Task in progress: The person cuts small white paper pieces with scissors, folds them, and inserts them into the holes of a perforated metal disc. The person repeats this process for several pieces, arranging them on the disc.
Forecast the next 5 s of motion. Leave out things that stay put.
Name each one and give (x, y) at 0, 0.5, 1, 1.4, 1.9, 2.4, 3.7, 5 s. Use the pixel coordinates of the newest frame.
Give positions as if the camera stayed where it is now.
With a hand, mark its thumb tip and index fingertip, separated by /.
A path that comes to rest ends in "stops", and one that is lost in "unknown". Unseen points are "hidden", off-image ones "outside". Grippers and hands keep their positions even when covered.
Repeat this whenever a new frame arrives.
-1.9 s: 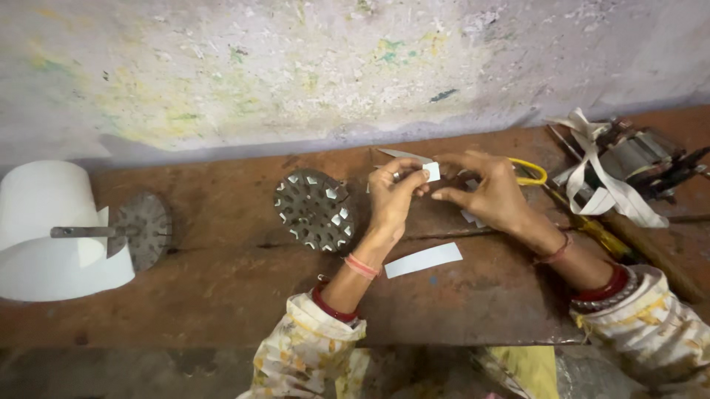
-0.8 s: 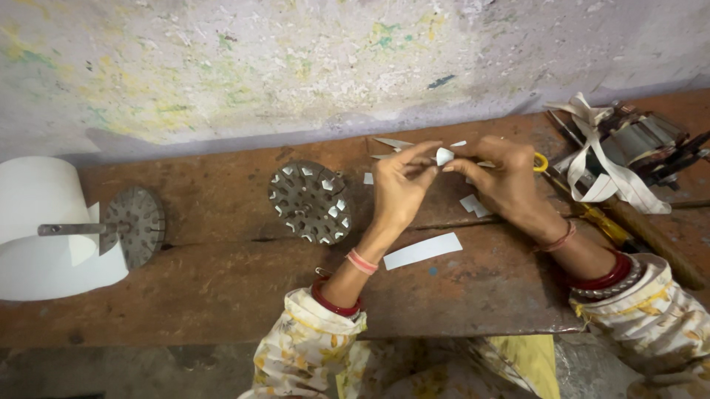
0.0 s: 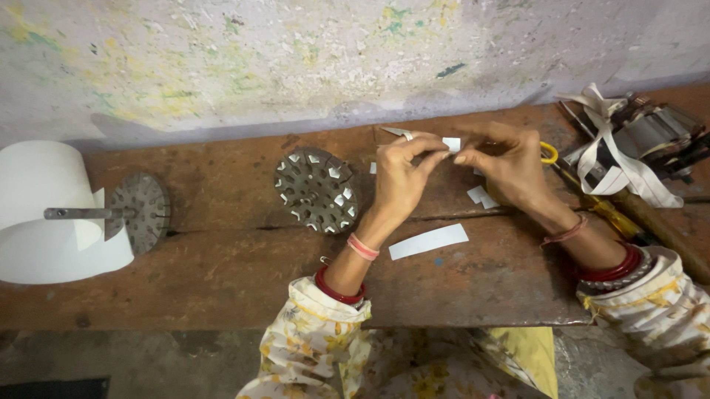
small white paper piece: (451, 145) (450, 147) (453, 146) (453, 148) (450, 149) (449, 145) (451, 149) (480, 113)
perforated metal disc with paper inserts: (316, 191) (316, 191) (316, 191) (316, 191) (316, 191) (316, 191) (323, 187) (407, 150)
left hand: (444, 153)/(446, 145) (445, 156)/(445, 148) (449, 158)/(447, 150) (449, 160)/(449, 147) (443, 159)/(443, 152) (444, 158)/(445, 152) (337, 177)/(339, 160) (402, 136)/(393, 123)
right hand: (457, 156)/(459, 130) (452, 165)/(453, 137) (461, 153)/(459, 146) (460, 154)/(458, 144) (456, 163)/(455, 135) (455, 161)/(455, 146) (454, 148)/(454, 141) (485, 113)/(482, 106)

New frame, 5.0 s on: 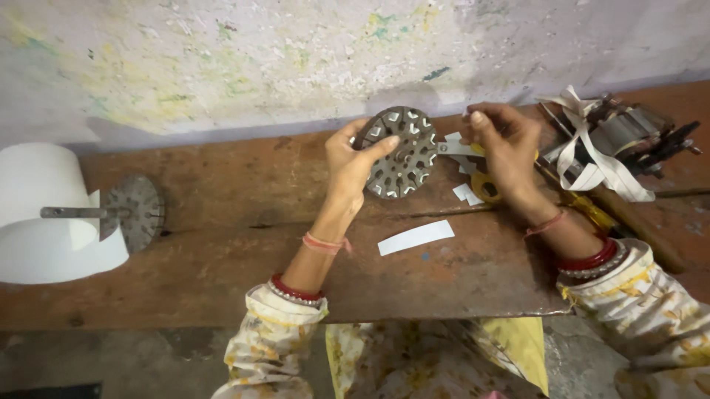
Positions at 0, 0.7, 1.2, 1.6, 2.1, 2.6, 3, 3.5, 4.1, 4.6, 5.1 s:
small white paper piece: (468, 116) (444, 138) (403, 135) (404, 138) (416, 134) (419, 135) (419, 139) (417, 140) (414, 144) (415, 144) (407, 147)
left hand: (393, 139)/(384, 127) (377, 131)/(387, 125) (382, 134)/(391, 130) (381, 135)/(391, 143) (398, 147)/(402, 128) (412, 153)/(412, 134) (411, 152)/(412, 137) (411, 154)/(411, 145) (408, 153)/(409, 147) (411, 155)/(404, 132) (377, 136)/(370, 110)
right hand: (473, 116)/(470, 110) (451, 144)/(451, 133) (412, 141)/(413, 130) (406, 152)/(407, 134) (418, 148)/(423, 128) (422, 149)/(429, 134) (422, 152)/(429, 136) (423, 152)/(425, 136) (420, 154)/(420, 129) (424, 150)/(424, 138) (415, 152)/(416, 146)

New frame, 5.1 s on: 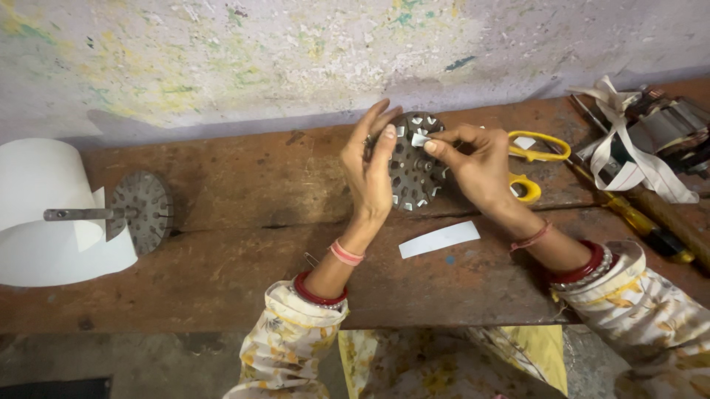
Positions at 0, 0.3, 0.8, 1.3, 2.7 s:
left hand: (391, 129)/(383, 101) (393, 125)/(395, 110) (397, 130)/(400, 113) (397, 130)/(401, 114) (396, 132)/(393, 113)
right hand: (429, 145)/(430, 138) (425, 139)/(427, 135) (421, 132)/(425, 138) (418, 131)/(423, 141) (415, 155)/(427, 137)

